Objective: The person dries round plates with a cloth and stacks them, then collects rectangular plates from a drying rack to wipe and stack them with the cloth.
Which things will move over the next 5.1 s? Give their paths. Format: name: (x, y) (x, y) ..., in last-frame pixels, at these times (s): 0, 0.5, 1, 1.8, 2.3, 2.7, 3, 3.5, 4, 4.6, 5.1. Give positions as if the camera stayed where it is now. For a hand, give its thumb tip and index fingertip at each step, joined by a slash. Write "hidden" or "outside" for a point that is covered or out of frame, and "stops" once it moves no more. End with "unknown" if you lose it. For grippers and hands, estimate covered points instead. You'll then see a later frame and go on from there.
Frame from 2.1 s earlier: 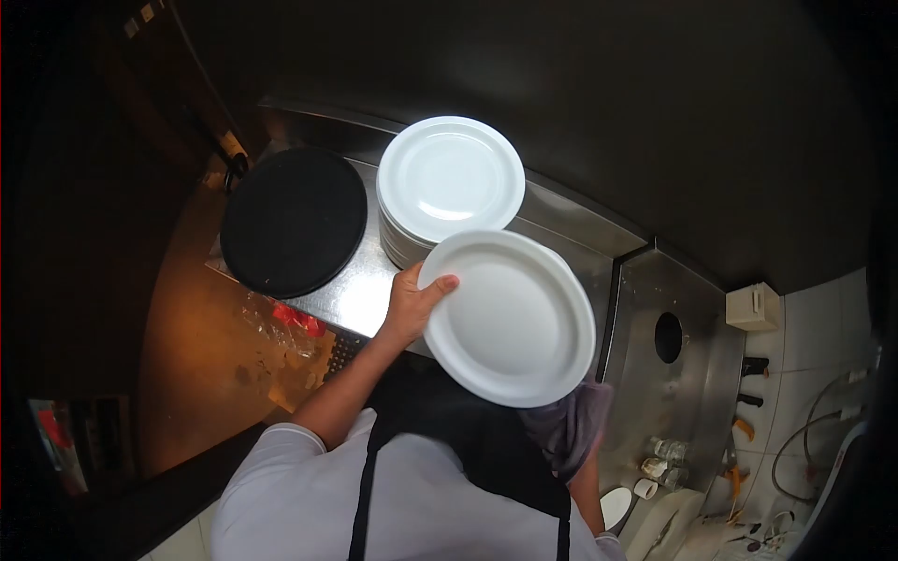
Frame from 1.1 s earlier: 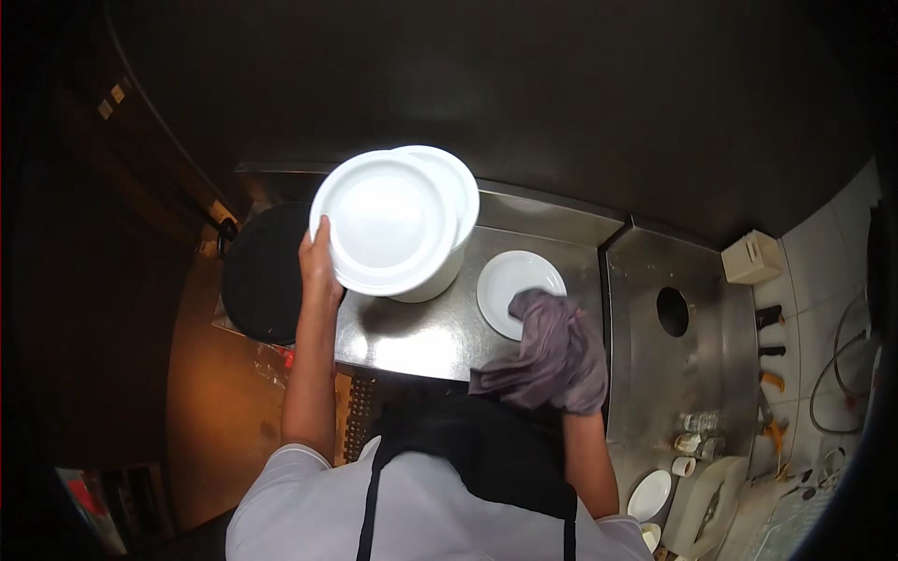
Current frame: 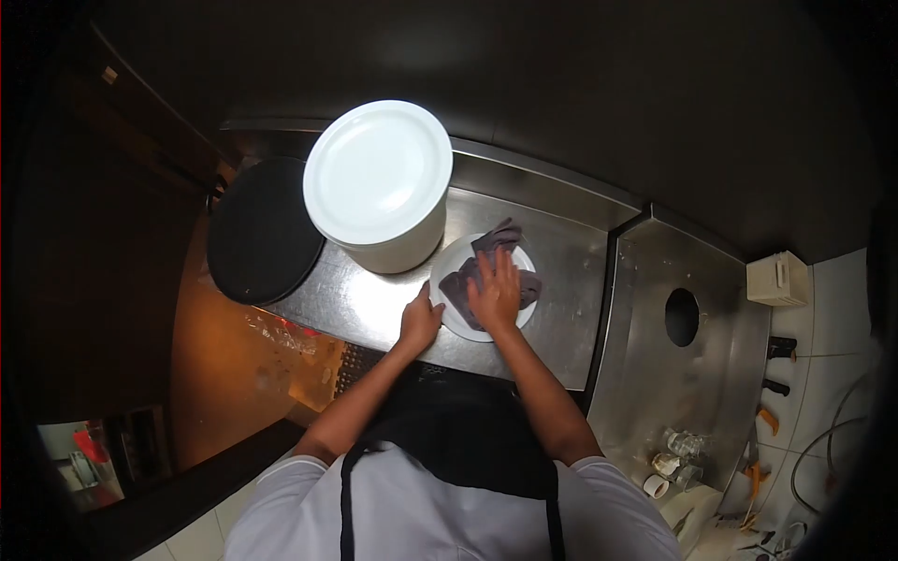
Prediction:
round white plate: (483, 288) (489, 287) (516, 289) (525, 310) (540, 369) (500, 352) (482, 340) (477, 386) (406, 348) (384, 363) (345, 347)
purple-grey cloth: (488, 276) (517, 266) (507, 334) (591, 328) (511, 268) (522, 368) (526, 440) (428, 262) (477, 443) (450, 464) (423, 437)
left hand: (438, 304)/(426, 280) (453, 288)/(452, 266) (475, 287)/(466, 280) (495, 273)/(496, 259) (529, 306)/(525, 259) (468, 289)/(471, 268) (449, 277)/(456, 272) (464, 314)/(468, 282) (353, 295)/(369, 288) (331, 297)/(361, 269) (290, 285)/(316, 280)
right hand: (469, 284)/(477, 257) (493, 274)/(495, 247) (499, 356)/(490, 330) (595, 349)/(607, 328) (549, 342)/(527, 315) (510, 372)/(502, 347) (541, 427)/(551, 381) (465, 352)/(448, 315) (461, 386)/(447, 363) (421, 389)/(412, 366) (380, 377)/(371, 357)

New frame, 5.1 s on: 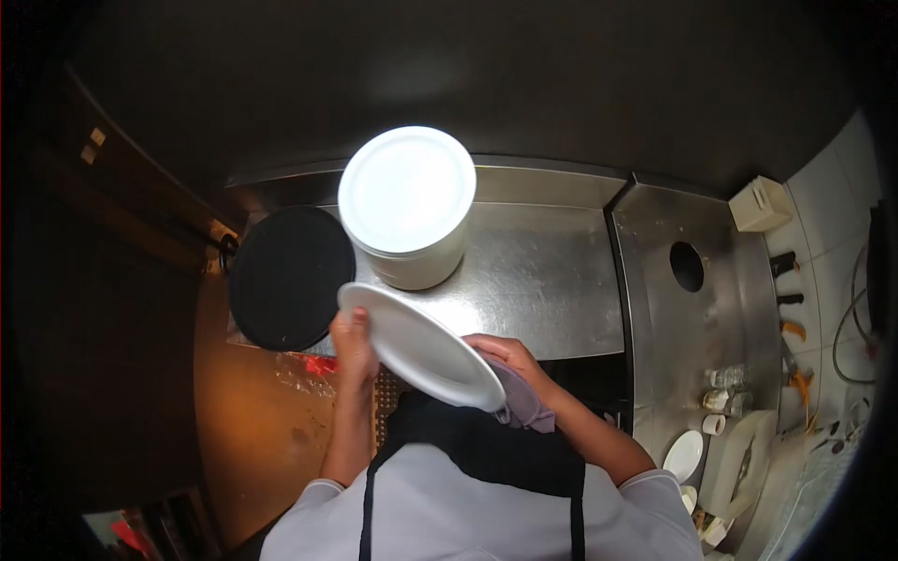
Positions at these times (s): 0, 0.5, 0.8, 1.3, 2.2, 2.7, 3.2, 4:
round white plate: (421, 346) (359, 213) (375, 207) (407, 188) (409, 176) stops
purple-grey cloth: (522, 398) (579, 280) (499, 229) (537, 313) (414, 356) (171, 313) (407, 387) (571, 422)
round black tray: (290, 278) (290, 278) (290, 278) (290, 278) (278, 341) (189, 385) (215, 418) (301, 308)
left hand: (352, 303)/(371, 298) (301, 229)/(308, 224) (313, 223)/(317, 219) (359, 210)/(331, 214) (243, 397)/(250, 391) (175, 464)/(176, 456) (202, 491)/(204, 484) (341, 351)/(355, 349)
right hand: (470, 355)/(453, 342) (563, 274)/(585, 252) (498, 265)/(486, 244) (566, 278)/(574, 261) (444, 369)/(430, 351) (201, 360)/(182, 337) (426, 373)/(413, 359) (579, 414)/(585, 393)

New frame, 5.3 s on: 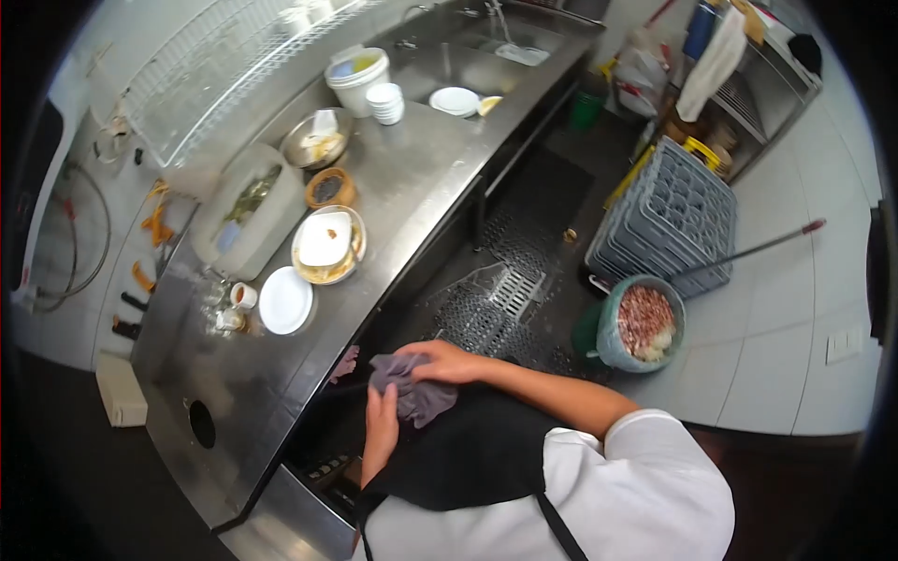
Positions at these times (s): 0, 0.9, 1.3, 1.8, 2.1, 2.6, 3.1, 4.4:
purple-grey cloth: (413, 387) (621, 254) (615, 207) (576, 136) (560, 101) (546, 107) (511, 14) outside
left hand: (392, 385)/(385, 367) (409, 18)/(403, 19) outside outside outside outside outside outside
right hand: (414, 378)/(395, 360) (635, 216)/(621, 225) (625, 171)/(615, 177) (567, 113)/(564, 122) (545, 80)/(540, 92) (528, 91)/(525, 101) (493, 1)/(488, 6) outside

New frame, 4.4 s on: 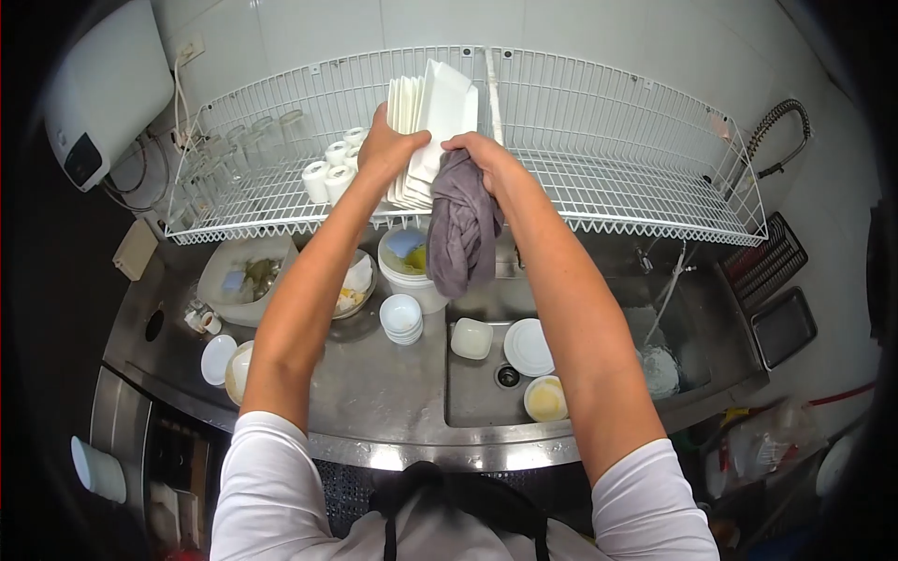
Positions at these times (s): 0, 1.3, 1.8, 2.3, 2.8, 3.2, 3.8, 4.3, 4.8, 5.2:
purple-grey cloth: (462, 224) (217, 458) (157, 458) (147, 448) (139, 450) (87, 430) (117, 446) (120, 451) (110, 438) (120, 459)
stack of white rectangular plates: (429, 133) (157, 434) (121, 454) (121, 441) (116, 447) (104, 447) (111, 438) (108, 437) (112, 449) (107, 443)
left hand: (425, 137)/(391, 107) (176, 441)/(162, 419) (127, 461)/(124, 452) (124, 449)/(128, 451) (120, 452)/(120, 447) (117, 462)/(112, 467) (130, 460)/(113, 459) (131, 459)/(108, 459) (132, 464)/(115, 466) (133, 469)/(114, 464)
right hand: (441, 142)/(442, 149) (190, 436)/(196, 426) (139, 454)/(147, 454) (133, 444)/(140, 446) (129, 450)/(135, 452) (76, 412)/(78, 415) (121, 454)/(115, 456) (120, 459)/(115, 458) (114, 446)/(107, 437) (125, 463)/(121, 458)

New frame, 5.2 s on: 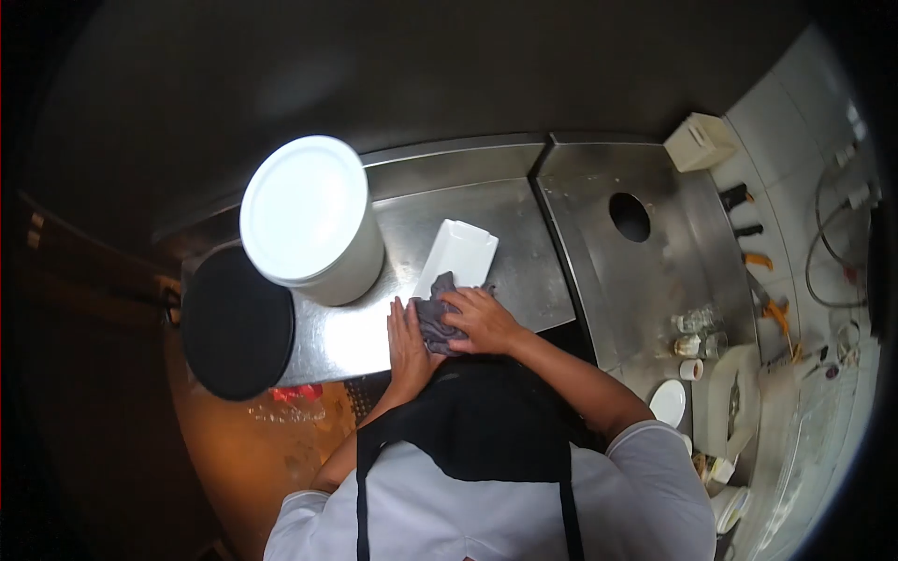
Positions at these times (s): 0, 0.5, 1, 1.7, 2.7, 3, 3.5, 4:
purple-grey cloth: (443, 316) (468, 270) (505, 337) (503, 289) (435, 192) (446, 250) (477, 334) (541, 326)
white rectangular plate: (455, 268) (457, 276) (456, 271) (440, 245) (463, 286) (428, 244) (465, 187) (428, 282)
left hand: (447, 347)/(411, 300) (450, 260)/(432, 241) (483, 284)/(448, 236) (441, 230)/(449, 222) (439, 266)/(470, 253) (410, 242)/(441, 223) (479, 207)/(485, 175) (439, 314)/(433, 267)
right hand: (455, 344)/(450, 322) (442, 298)/(453, 282) (513, 327)/(498, 319) (501, 318)/(496, 281) (462, 197)/(469, 163) (470, 267)/(474, 237) (492, 326)/(483, 308) (565, 302)/(552, 295)

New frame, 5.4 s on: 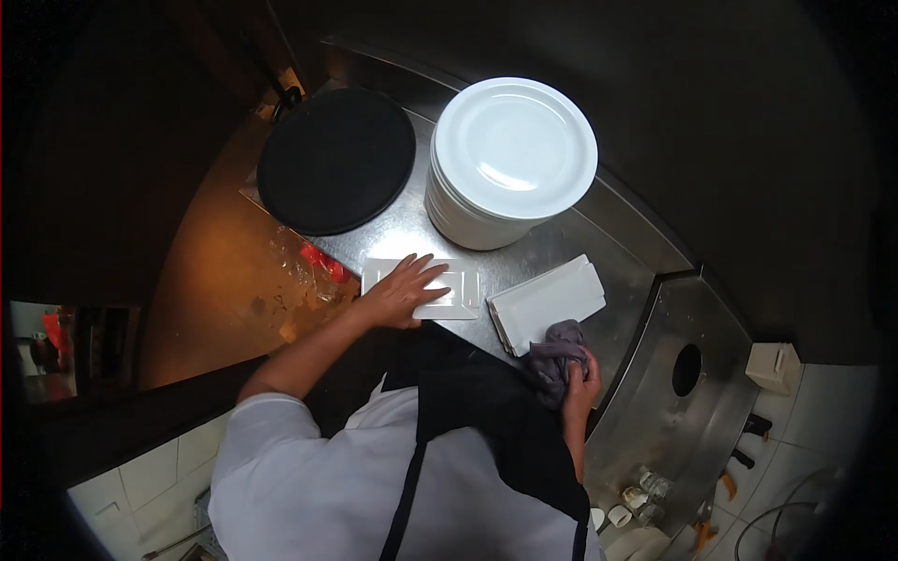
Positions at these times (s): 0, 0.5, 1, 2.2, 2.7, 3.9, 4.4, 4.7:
purple-grey cloth: (557, 359) (585, 296) (525, 301) (540, 322) (545, 332) (621, 346) (637, 280) (591, 262)
white rectangular plate: (421, 289) (429, 264) stops
white rectangular plate: (546, 302) (546, 302) (556, 293) (558, 288) (555, 289) (580, 269) (585, 337) (558, 308)
left hand: (419, 321)/(447, 290) (426, 300)/(444, 278) (509, 336)/(505, 284) (521, 350)/(517, 292) (516, 340)/(519, 293) (605, 306)/(605, 286) (607, 347)/(615, 342) (574, 309)/(602, 311)
right hand: (572, 363)/(575, 349) (591, 300)/(606, 282) (508, 323)/(523, 306) (514, 343)/(518, 319) (514, 340)/(529, 329) (601, 363)/(605, 343) (658, 289)/(661, 264) (594, 307)/(607, 285)

